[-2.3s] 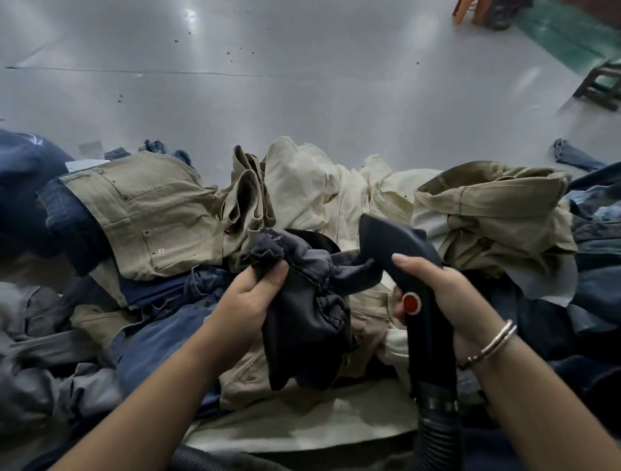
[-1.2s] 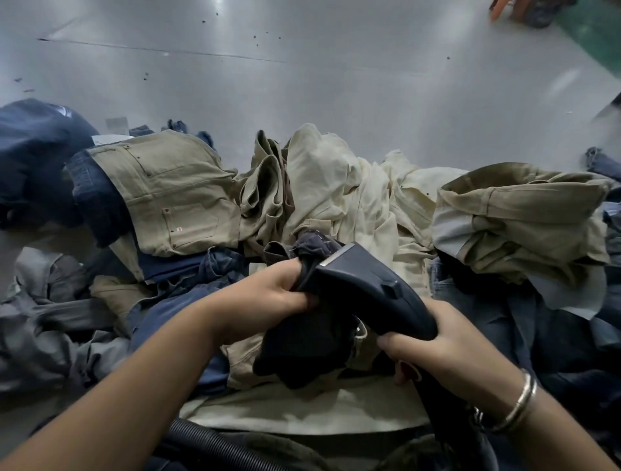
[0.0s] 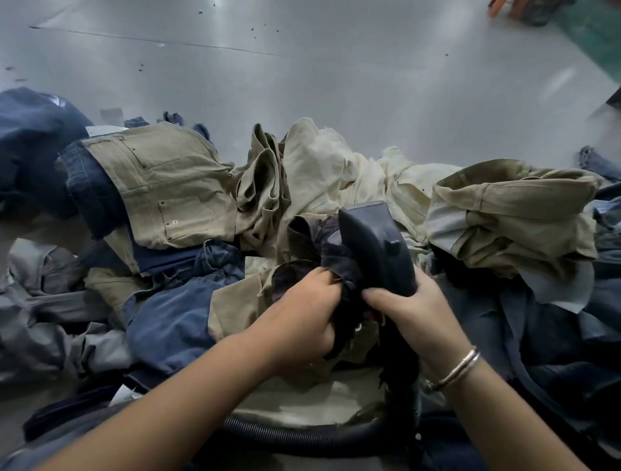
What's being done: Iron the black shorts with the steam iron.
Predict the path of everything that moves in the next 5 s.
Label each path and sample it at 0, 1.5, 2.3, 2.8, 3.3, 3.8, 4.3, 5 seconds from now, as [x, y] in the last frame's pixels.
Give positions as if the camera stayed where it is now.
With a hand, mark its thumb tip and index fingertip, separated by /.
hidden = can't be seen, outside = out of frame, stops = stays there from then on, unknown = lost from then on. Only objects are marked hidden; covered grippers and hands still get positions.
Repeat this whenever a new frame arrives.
black handheld steam iron with hose: [386, 267] [386, 322] [378, 260] [363, 255] [362, 253] [381, 240] [389, 238] [390, 289]
black shorts: [325, 267] [299, 308] [328, 337] [320, 347] [322, 343] [323, 324] [323, 316] [336, 306]
left hand: [337, 311]/[357, 288] [285, 215]/[316, 241] [319, 247]/[340, 266] [330, 261]/[342, 283] [330, 258]/[351, 269] [334, 251]/[349, 273] [326, 257]/[333, 263] [326, 260]/[336, 262]
right hand: [358, 294]/[366, 276] [378, 374]/[375, 351] [334, 285]/[359, 264] [333, 282]/[353, 267] [341, 282]/[349, 262] [356, 271]/[354, 260] [356, 246]/[367, 245] [383, 245]/[369, 268]

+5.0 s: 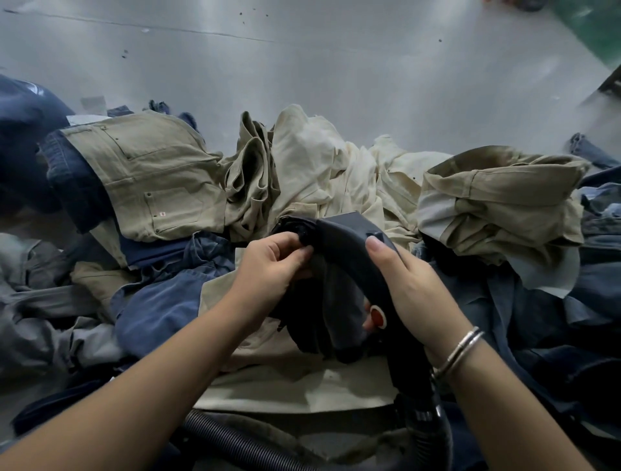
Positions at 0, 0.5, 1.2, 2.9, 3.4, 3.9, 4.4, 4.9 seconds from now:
black handheld steam iron with hose: [374, 277] [371, 273] [417, 258] hidden [407, 257] [395, 251] [394, 247] [448, 257]
black shorts: [322, 296] [328, 307] [313, 299] hidden [309, 336] [302, 323] [298, 302] [312, 276]
right hand: [366, 232]/[352, 257] [364, 229]/[348, 260] [415, 208]/[387, 238] unknown

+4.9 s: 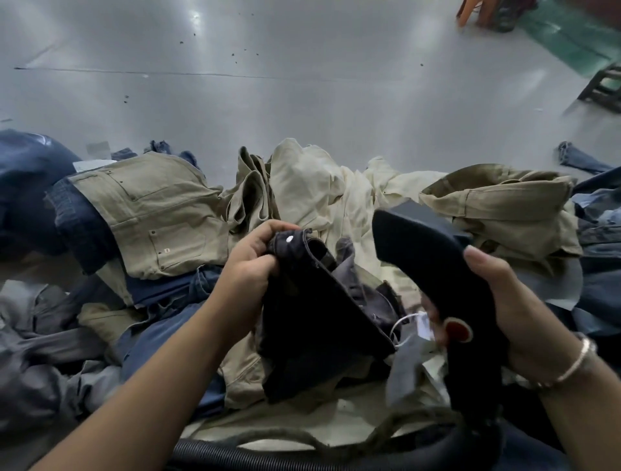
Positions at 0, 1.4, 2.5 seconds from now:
black handheld steam iron with hose: [451, 286] [396, 314] [398, 299]
black shorts: [320, 311] [306, 334] [309, 276]
left hand: [284, 269]/[310, 240] [288, 271]/[315, 249] [302, 299]/[300, 321]
right hand: [462, 258]/[411, 280] [393, 290]/[370, 307] [381, 269]/[379, 271]

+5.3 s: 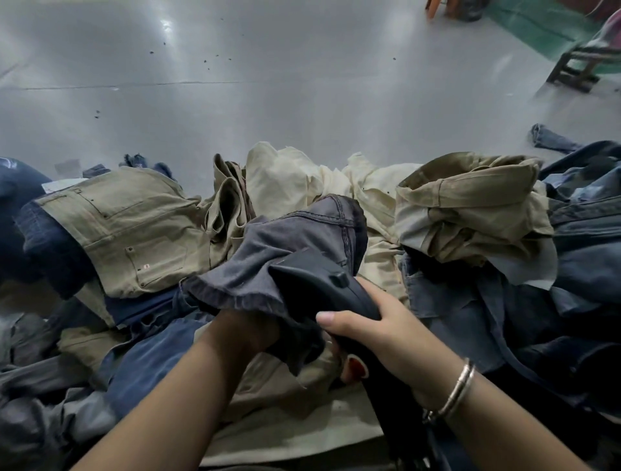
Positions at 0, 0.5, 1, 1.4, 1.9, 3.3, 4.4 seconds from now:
black handheld steam iron with hose: [342, 306] [423, 273] [385, 272] [367, 288] [389, 282] [328, 331] [355, 300]
black shorts: hidden hidden [290, 287] [311, 315] [316, 322] [264, 336] [259, 342]
right hand: [310, 321]/[315, 297] [400, 257]/[392, 256] [356, 261]/[357, 251] [343, 293]/[343, 271] [360, 275]/[364, 268] [307, 328]/[313, 322] [333, 284]/[340, 289]

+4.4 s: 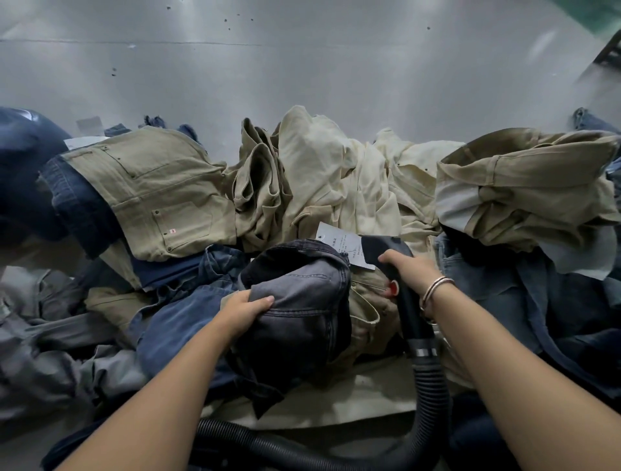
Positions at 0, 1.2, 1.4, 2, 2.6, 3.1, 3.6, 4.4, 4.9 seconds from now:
black handheld steam iron with hose: [398, 277] [417, 271] [403, 255] [410, 294] [402, 287] [409, 285] [392, 293] [438, 281] [453, 204]
black shorts: [293, 313] [358, 304] [363, 323] [340, 301] [344, 312] [349, 313] [344, 316] [331, 305] [395, 306]
left hand: [272, 298]/[275, 295] [334, 270]/[343, 279] [358, 246]/[377, 264] [318, 300]/[342, 268] [330, 306]/[338, 262] [344, 302]/[354, 256] [333, 314]/[350, 264] [351, 295]/[315, 269] [428, 238]/[454, 215]
right hand: [376, 259]/[381, 265] [396, 273]/[397, 269] [380, 265]/[385, 245] [401, 312]/[401, 297] [388, 294]/[394, 292] [391, 289]/[396, 294] [377, 295]/[381, 301] [414, 279]/[421, 286] [429, 215]/[432, 216]

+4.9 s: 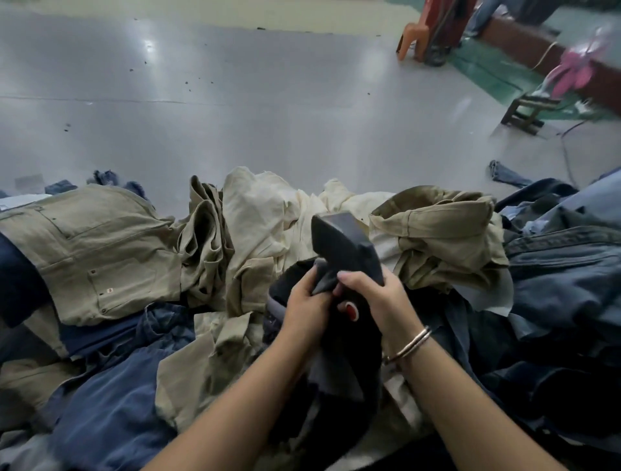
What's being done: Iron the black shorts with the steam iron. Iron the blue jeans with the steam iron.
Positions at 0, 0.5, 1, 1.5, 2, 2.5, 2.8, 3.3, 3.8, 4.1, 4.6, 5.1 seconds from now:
black handheld steam iron with hose: [354, 264] [453, 198] [292, 286] [180, 308] [163, 308] [235, 218] [377, 239] [335, 325] [354, 327] [355, 315] [371, 310] [362, 310]
black shorts: [325, 359] [407, 256] [416, 239] stops
blue jeans: [99, 335] [99, 335] [99, 335] [99, 335] [105, 320] [125, 252] [246, 287] [265, 304] [253, 296] [254, 295] [262, 316] [270, 307]
left hand: [343, 293]/[357, 273] [421, 217]/[408, 207] [212, 336]/[221, 332] [147, 345]/[146, 339] [89, 317]/[81, 332] [83, 155]/[85, 170] [151, 259]/[159, 259] [288, 380]/[283, 322] [117, 238]/[86, 227] [250, 313]/[226, 292] [339, 388]/[349, 379] [337, 336]/[323, 329]
right hand: [335, 275]/[337, 275] [434, 189]/[429, 198] [274, 300]/[281, 294] [165, 326]/[181, 315] [149, 330]/[164, 321] [209, 230]/[222, 229] [342, 251]/[342, 255] [315, 344]/[321, 339] [333, 342]/[342, 337] [334, 333]/[342, 329] [349, 315]/[358, 320] [342, 312]/[350, 315]

